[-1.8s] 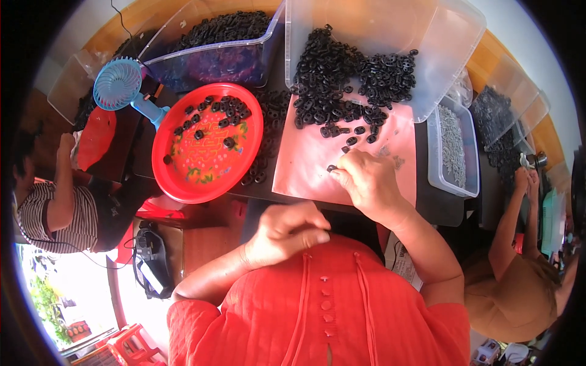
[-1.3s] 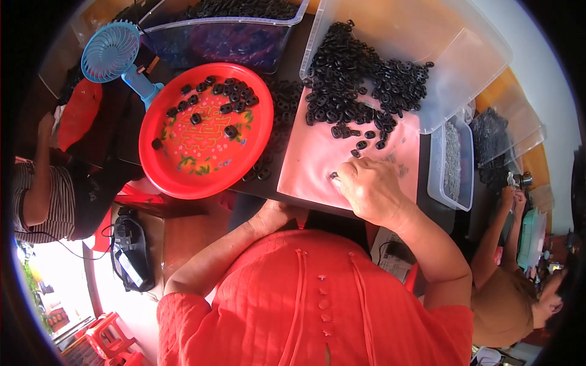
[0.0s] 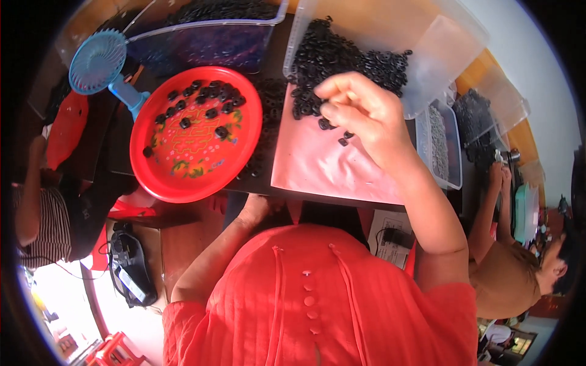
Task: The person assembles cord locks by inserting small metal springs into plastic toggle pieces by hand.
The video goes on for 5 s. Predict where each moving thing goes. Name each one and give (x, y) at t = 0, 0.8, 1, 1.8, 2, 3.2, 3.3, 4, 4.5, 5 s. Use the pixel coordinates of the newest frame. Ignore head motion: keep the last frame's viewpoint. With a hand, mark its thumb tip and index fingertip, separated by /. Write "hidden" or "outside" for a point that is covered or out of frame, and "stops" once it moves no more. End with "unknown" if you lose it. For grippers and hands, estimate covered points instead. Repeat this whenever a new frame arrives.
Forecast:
black oval toggle shell: (349, 135) (349, 135) (349, 135) (349, 135) (349, 135) (344, 133) (345, 132) (345, 144) (333, 165) (335, 168)
left hand: (282, 198)/(281, 201) (276, 233)/(274, 231) (313, 234)/(312, 228) (352, 183)/(359, 176) (351, 181)/(359, 173) (337, 136)/(340, 126) (336, 133)/(338, 127) (343, 148)/(341, 140) (329, 171)/(329, 161) (333, 172)/(333, 160)
right hand: (326, 112)/(325, 99) (369, 178)/(373, 174) (368, 178)/(374, 175) (376, 174)/(384, 172) (378, 175)/(385, 171) (361, 173)/(370, 172) stops

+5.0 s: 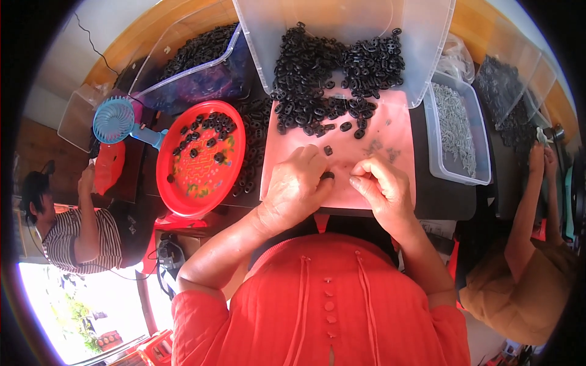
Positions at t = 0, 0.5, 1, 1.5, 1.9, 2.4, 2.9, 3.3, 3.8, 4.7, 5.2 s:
small metal spring: (352, 177) (351, 176) (352, 176) (351, 175) (351, 175) (351, 174) (349, 173) (346, 171) (328, 174) (331, 173) (334, 171)
left hand: (327, 180)/(324, 167) (328, 182)/(326, 172) (323, 186)/(323, 177) (329, 188)/(326, 181) (331, 186)/(327, 181) (322, 182)/(317, 176) (324, 184)/(319, 175) (325, 187)/(320, 177) (323, 185)/(319, 176) (322, 182)/(319, 173) (320, 176)/(318, 167)
right hand: (355, 180)/(362, 176) (355, 181)/(362, 176) (356, 181)/(361, 175) (355, 181)/(361, 176) (357, 177)/(362, 175) (355, 179)/(361, 176) (353, 178)/(359, 174) (348, 176)/(355, 174) (333, 176)/(339, 174) (335, 176)/(341, 176) (338, 174)/(343, 174)

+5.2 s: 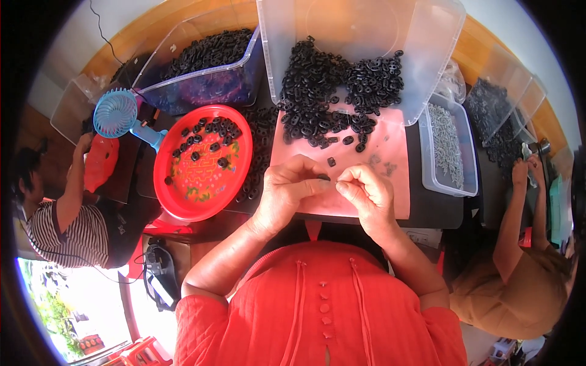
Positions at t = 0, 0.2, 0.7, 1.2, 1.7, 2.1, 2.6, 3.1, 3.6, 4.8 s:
black oval toggle shell: (323, 178) (318, 170) (325, 165) (325, 165) (325, 165) (321, 161) (315, 178) stops
small metal spring: (337, 181) (338, 182) (338, 192) (338, 204) (349, 198) hidden hidden hidden hidden hidden
left hand: (324, 185)/(322, 177) (322, 174)/(321, 168) (329, 208)/(330, 211) (333, 205)/(334, 207) (334, 194)/(330, 190) (318, 167)/(317, 159) (303, 181)/(312, 172) (312, 182)/(315, 171) (315, 182)/(315, 173) (316, 184)/(312, 176)
right hand: (340, 184)/(345, 184) (341, 185)/(346, 184) (340, 205)/(347, 202) (343, 206)/(349, 203) (353, 203)/(356, 200) (354, 196)/(356, 195) stops

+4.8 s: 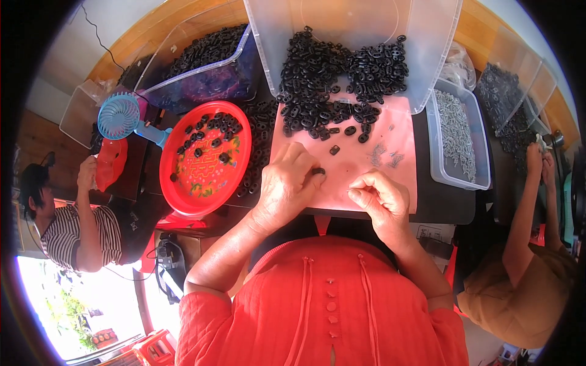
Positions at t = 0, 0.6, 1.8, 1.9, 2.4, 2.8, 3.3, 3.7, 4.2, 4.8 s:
small black toggle plunger: (334, 150) (334, 150) hidden hidden (338, 178) (327, 180) stops
small metal spring: hidden hidden hidden hidden (347, 178) (333, 179) (335, 179) (332, 179) (333, 182) (334, 184)
left hand: (318, 177)/(314, 169) (316, 180)/(313, 173) (331, 150)/(328, 146) (330, 150)/(327, 145) (333, 178)/(332, 176) (323, 181)/(326, 180) (321, 181)/(322, 182) (322, 182)/(323, 183) (323, 187)/(323, 188) (324, 186)/(323, 189)
right hand: (355, 189)/(358, 190) (354, 189)/(357, 190) (350, 192)/(353, 190) (349, 192)/(353, 190) (351, 182)/(355, 184) (337, 181)/(341, 182) (339, 182)/(340, 180) (337, 180)/(338, 178) (334, 184)/(340, 184) (339, 185)/(342, 184)

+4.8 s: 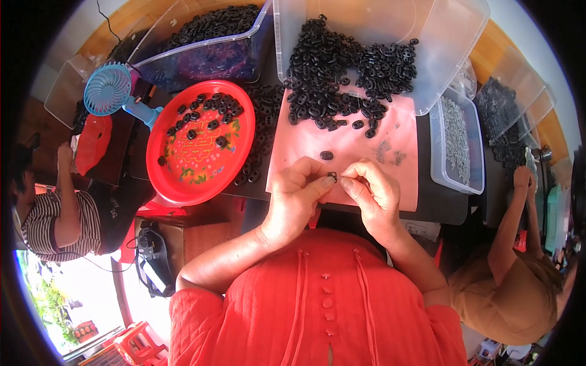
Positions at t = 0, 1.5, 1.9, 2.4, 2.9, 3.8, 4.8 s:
black oval toggle shell: (327, 155) (327, 155) (327, 155) (327, 151) (333, 163) stops
small black toggle plunger: (332, 176) (336, 183) (328, 183) (318, 181) (318, 181) (321, 183) (322, 185)
left hand: (330, 179)/(328, 181) (333, 185)/(331, 188) (322, 185)/(323, 187) (313, 180)/(314, 184) (315, 184)/(316, 185) (315, 187)/(317, 184) (319, 189)/(320, 186)
right hand: (345, 179)/(349, 178) (347, 184)/(350, 186) (344, 183)/(347, 185) (336, 153)/(335, 146) (354, 163)/(346, 157) (337, 184)/(333, 178) (330, 183)/(336, 182)

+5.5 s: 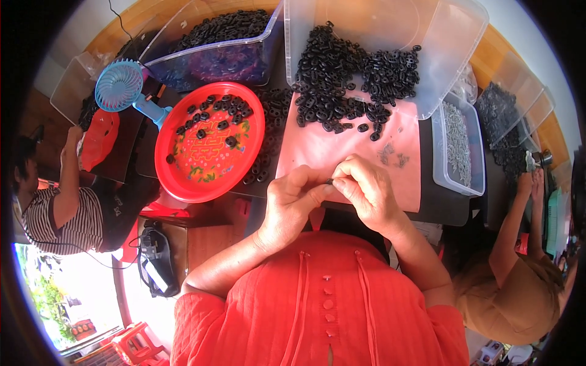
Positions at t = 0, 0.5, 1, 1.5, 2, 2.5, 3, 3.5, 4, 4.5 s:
black oval toggle shell: (339, 166) (339, 166) (339, 166) (339, 166) (339, 166) (339, 166) (339, 166) (343, 166) (337, 183) (315, 186)
small black toggle plunger: (330, 182) (328, 185) (331, 186) (333, 189) (332, 191) (333, 194) (332, 194) (332, 196) (321, 159) (323, 133)
left hand: (328, 191)/(329, 184) (327, 191)/(328, 185) (329, 193)/(324, 193) (332, 195)/(329, 192) (332, 195)/(330, 191) (333, 202)/(328, 197) (333, 204)/(328, 197) (332, 203)/(327, 196) (319, 163)/(318, 162) (319, 134)/(322, 137)
right hand: (338, 179)/(343, 180) (336, 184)/(342, 181) (339, 181)/(346, 179) (341, 179)/(345, 177) (341, 181)/(348, 179) (360, 165)/(364, 165) (353, 163)/(359, 160) (347, 169)/(348, 161) (338, 190)/(346, 181) (325, 187)/(323, 182)

